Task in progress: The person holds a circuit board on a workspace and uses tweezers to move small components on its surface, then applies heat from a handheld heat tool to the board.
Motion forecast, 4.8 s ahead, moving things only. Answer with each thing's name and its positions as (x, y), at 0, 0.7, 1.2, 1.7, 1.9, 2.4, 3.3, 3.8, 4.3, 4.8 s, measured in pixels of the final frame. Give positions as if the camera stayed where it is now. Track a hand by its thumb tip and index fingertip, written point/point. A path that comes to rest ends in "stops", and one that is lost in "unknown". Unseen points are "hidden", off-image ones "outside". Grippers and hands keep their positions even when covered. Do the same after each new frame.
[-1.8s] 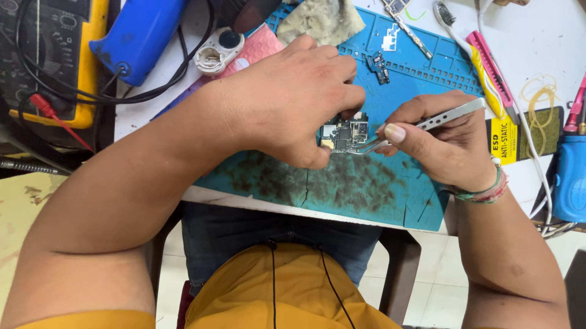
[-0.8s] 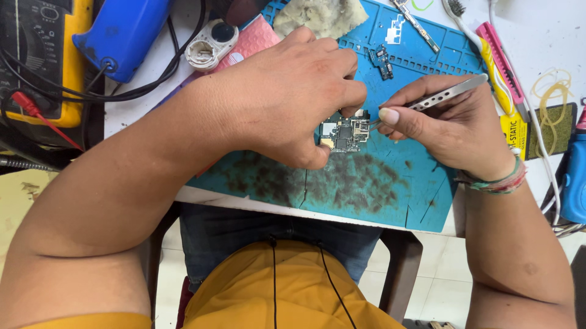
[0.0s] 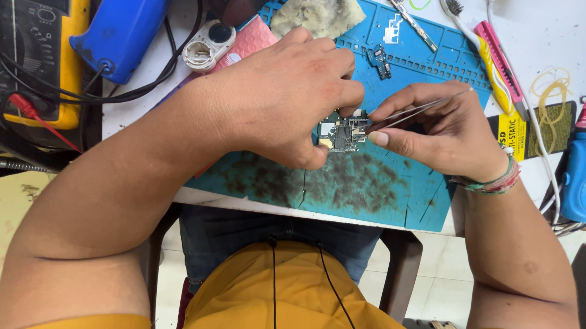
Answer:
left hand: (317, 150)/(340, 110) (316, 151)/(341, 112) (315, 151)/(339, 110) (317, 150)/(340, 112) (315, 151)/(341, 109) (324, 151)/(342, 113) (325, 135)/(336, 108) stops
right hand: (383, 138)/(381, 119) (374, 127)/(376, 117) stops

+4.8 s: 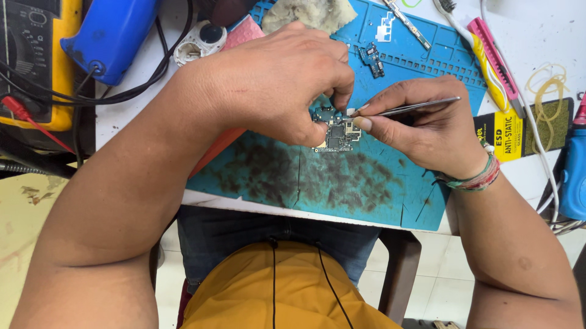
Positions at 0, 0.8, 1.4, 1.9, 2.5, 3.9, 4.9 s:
left hand: (320, 137)/(332, 108) (319, 137)/(330, 108) (319, 137)/(332, 107) (320, 135)/(331, 108) (321, 138)/(332, 109) (320, 138)/(331, 109) (346, 54)/(319, 48)
right hand: (367, 124)/(368, 116) (366, 124)/(367, 116) (367, 125)/(368, 116) (366, 125)/(367, 115) (364, 126)/(366, 115) (363, 125)/(365, 116) (367, 126)/(371, 87)

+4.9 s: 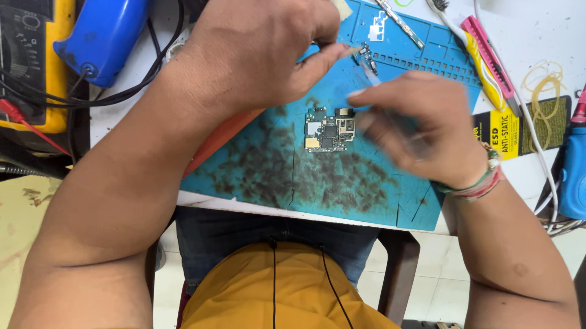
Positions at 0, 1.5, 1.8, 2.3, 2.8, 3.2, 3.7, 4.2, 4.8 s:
metal tweezers: (389, 105) (434, 90) (418, 94) (402, 118) (395, 125) stops
left hand: (340, 52)/(313, 47) (307, 144)/(323, 99) (313, 152)/(325, 98) (303, 146)/(325, 93) stops
right hand: (361, 125)/(365, 86) (398, 90)/(394, 91) (391, 111)/(391, 91) (371, 126)/(381, 118) (365, 132)/(375, 125) stops

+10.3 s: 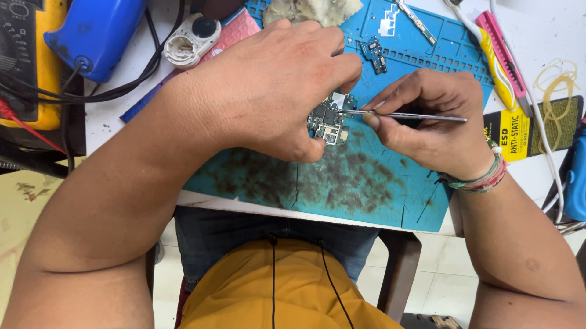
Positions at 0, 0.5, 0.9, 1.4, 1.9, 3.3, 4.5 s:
metal tweezers: (406, 115) (403, 119) (404, 119) (404, 122) (410, 117) (410, 115) (418, 112)
left hand: (313, 144)/(334, 88) (312, 143)/(333, 88) (312, 143)/(334, 88) (312, 143)/(333, 90) (312, 145)/(335, 89) (311, 144)/(334, 88) (333, 142)/(340, 90)
right hand: (375, 123)/(385, 117) (374, 124)/(385, 119) (374, 124)/(385, 117) (375, 127)/(383, 121) (379, 123)/(390, 120) (378, 119)/(389, 116) (383, 116)/(397, 108)

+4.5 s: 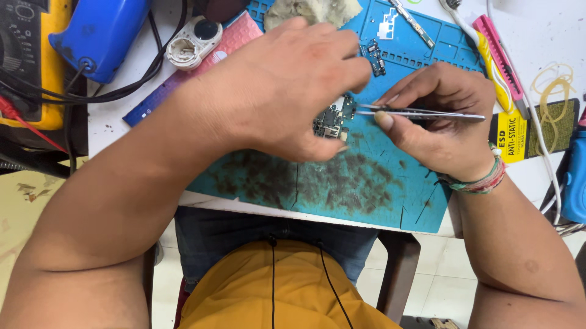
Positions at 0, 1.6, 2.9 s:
metal tweezers: (419, 113) (423, 166) (558, 139)
green phone circuit board: (331, 116) (357, 127) (357, 127)
right hand: (385, 117)/(399, 109) (380, 144)/(387, 149) (538, 85)/(553, 54)

